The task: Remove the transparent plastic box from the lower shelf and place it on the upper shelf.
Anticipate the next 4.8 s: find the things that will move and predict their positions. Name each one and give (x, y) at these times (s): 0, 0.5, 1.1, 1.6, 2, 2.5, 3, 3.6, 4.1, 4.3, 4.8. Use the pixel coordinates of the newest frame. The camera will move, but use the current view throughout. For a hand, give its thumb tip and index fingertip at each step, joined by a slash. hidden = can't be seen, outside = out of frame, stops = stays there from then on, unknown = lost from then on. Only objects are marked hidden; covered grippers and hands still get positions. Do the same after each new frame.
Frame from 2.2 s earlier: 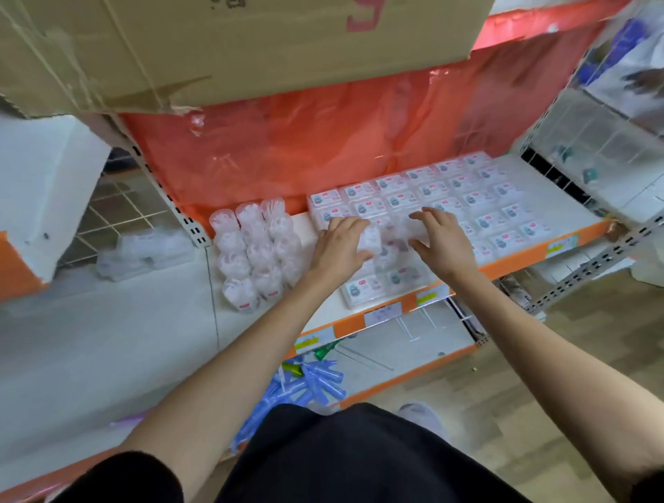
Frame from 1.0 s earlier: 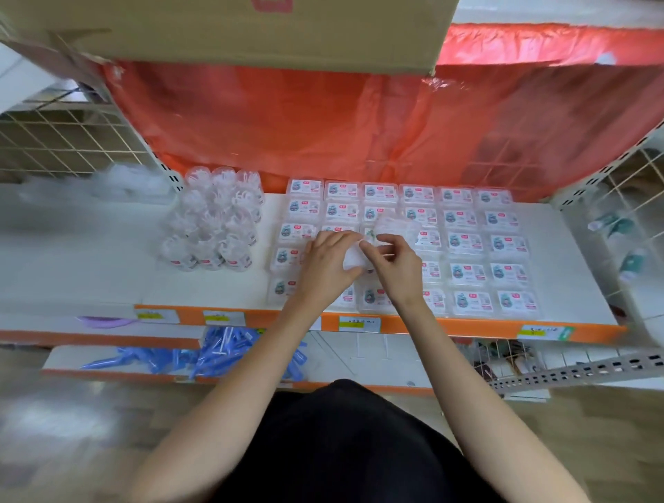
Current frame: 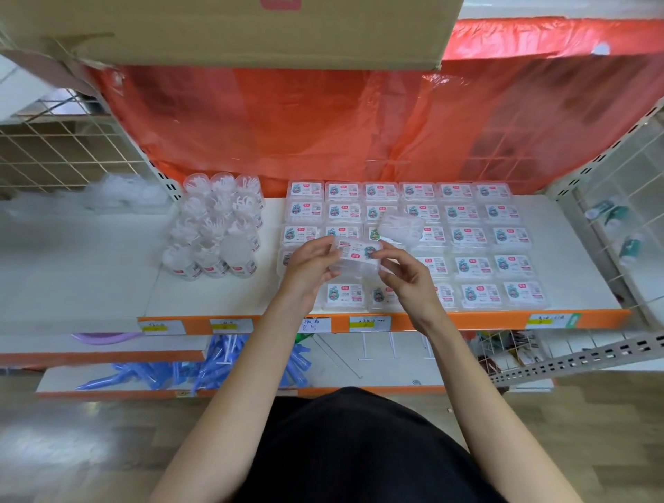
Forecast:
clear plastic box with label: (357, 256) (360, 263) (387, 263) stops
clear plastic box with label: (399, 227) (399, 227) (399, 227) (399, 227) (401, 226) (373, 235) (361, 246) (365, 249) (368, 249) (370, 246) (382, 264)
left hand: (341, 252)/(337, 239) (345, 250)/(338, 240) (361, 248)/(367, 242) (342, 273)/(346, 259) (344, 270)/(345, 257) (344, 228)/(342, 231) (346, 241)/(349, 239) (343, 245)/(346, 232) (352, 245)/(341, 221) (360, 246)/(353, 235) (365, 246)/(376, 240)
right hand: (379, 275)/(371, 257) (367, 264)/(372, 249) (381, 279)/(395, 252) (386, 278)/(398, 260) (400, 239)/(416, 225) (371, 250)/(387, 212) (379, 248)/(382, 235) (384, 264)/(382, 239) (380, 246)/(382, 231) (374, 255)/(382, 237) (371, 285)/(376, 246)

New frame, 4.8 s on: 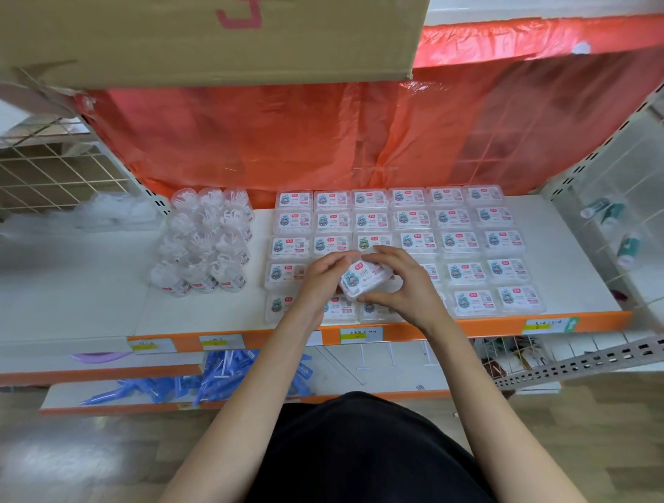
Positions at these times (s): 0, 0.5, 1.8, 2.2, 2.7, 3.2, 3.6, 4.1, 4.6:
clear plastic box with label: (365, 277) (432, 267) (332, 302) hidden hidden hidden hidden hidden hidden
clear plastic box with label: hidden hidden (22, 227) (22, 227) (22, 227) (21, 226) outside outside outside
clear plastic box with label: hidden hidden (58, 223) (58, 223) (58, 223) (53, 224) (21, 284) outside outside
left hand: (351, 258)/(362, 251) (370, 289)/(364, 263) (83, 294)/(71, 268) outside outside (10, 251)/(12, 226) outside outside outside
right hand: (358, 298)/(362, 257) (418, 282)/(437, 256) (128, 292)/(130, 272) (21, 296)/(29, 269) (28, 282)/(40, 246) (27, 255)/(42, 224) (18, 305)/(25, 295) outside/(5, 306) (13, 332)/(20, 306)

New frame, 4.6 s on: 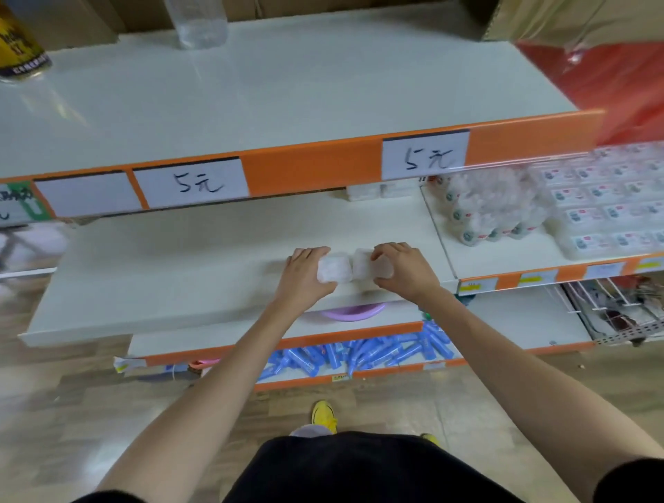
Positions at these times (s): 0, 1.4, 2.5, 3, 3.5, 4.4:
clear plastic box with label: (334, 269) (642, 192) outside outside outside outside
clear plastic box with label: (371, 265) outside outside stops
left hand: (332, 283)/(325, 250) (645, 204)/(637, 172) outside outside outside outside
right hand: (377, 279)/(374, 257) outside outside outside outside outside

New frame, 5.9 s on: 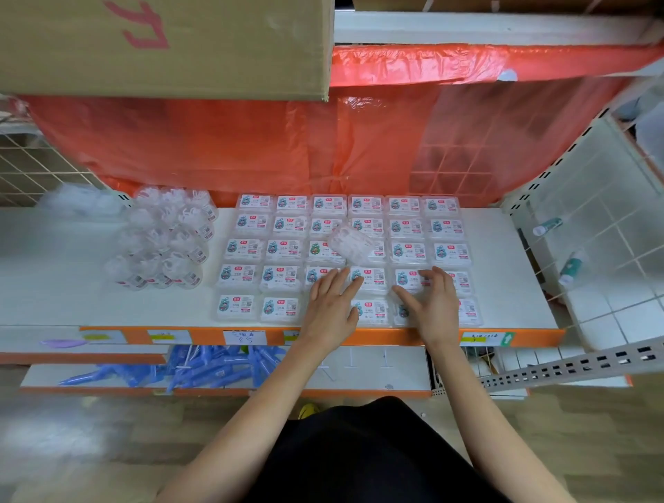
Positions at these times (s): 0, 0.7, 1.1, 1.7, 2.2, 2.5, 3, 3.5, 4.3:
clear plastic box with label: (352, 244) (346, 243) (341, 269) (351, 266) (344, 268) (347, 273) (354, 270) (375, 283) (462, 280)
left hand: (356, 302)/(358, 270) (317, 272)/(316, 254) (322, 251)/(319, 253) (325, 250)/(332, 255) (330, 263)/(327, 248) (334, 263)/(331, 244) (342, 262)/(342, 252) (358, 255)/(368, 253) (402, 307)/(402, 272)
right hand: (396, 286)/(421, 275) (348, 262)/(365, 233) (353, 289)/(356, 249) (369, 273)/(374, 250) (373, 276)/(367, 251) (363, 260)/(362, 254) (358, 282)/(372, 255) (365, 303)/(370, 262) (453, 301)/(460, 273)

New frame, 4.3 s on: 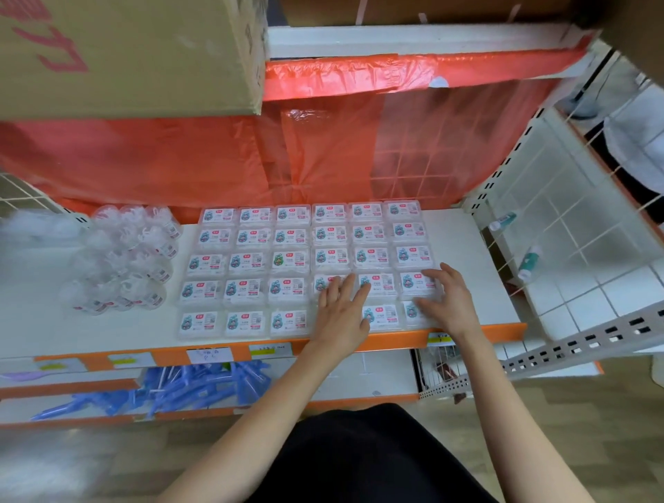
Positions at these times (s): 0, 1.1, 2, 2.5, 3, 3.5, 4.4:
clear plastic box with label: hidden hidden outside outside outside outside (29, 332)
clear plastic box with label: hidden hidden outside (5, 226) outside outside (79, 338)
left hand: (366, 313)/(365, 277) (76, 368)/(63, 341) outside (11, 244)/(6, 220) outside outside (33, 342)/(31, 307)
right hand: (417, 303)/(422, 274) (147, 335)/(141, 311) outside (14, 237)/(15, 210) (6, 249)/(7, 224) outside (103, 350)/(110, 315)

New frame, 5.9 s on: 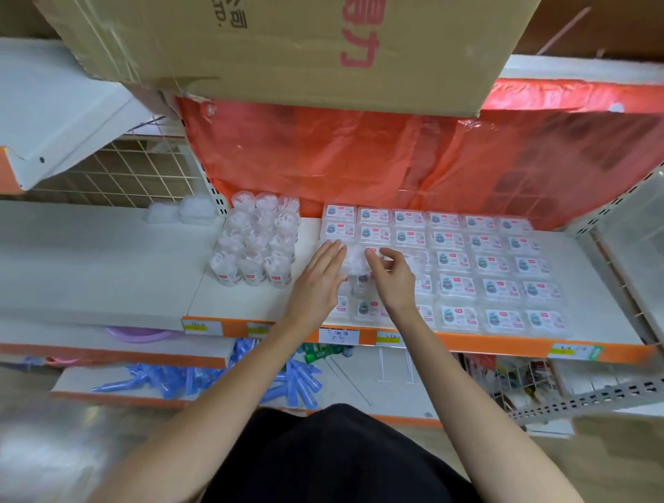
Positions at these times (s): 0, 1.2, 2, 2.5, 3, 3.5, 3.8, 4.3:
clear plastic box with label: (356, 259) (339, 276) (344, 277) (337, 300) (331, 301) (332, 300) (332, 300) hidden
clear plastic box with label: (411, 263) (411, 263) (411, 263) (411, 263) (411, 263) (396, 263) (399, 261) (359, 285)
left hand: (342, 274)/(340, 246) (320, 281)/(322, 261) (322, 272)/(333, 264) (297, 300)/(296, 286) (305, 328)/(299, 299) (304, 315)/(296, 290) (322, 287)/(319, 269) (339, 267)/(341, 270)
right hand: (369, 251)/(377, 251) (356, 289)/(354, 271) (337, 292)/(361, 259) (330, 314)/(343, 293) (325, 318)/(336, 301) (379, 274)/(391, 254) (395, 274)/(403, 250) (347, 301)/(359, 272)

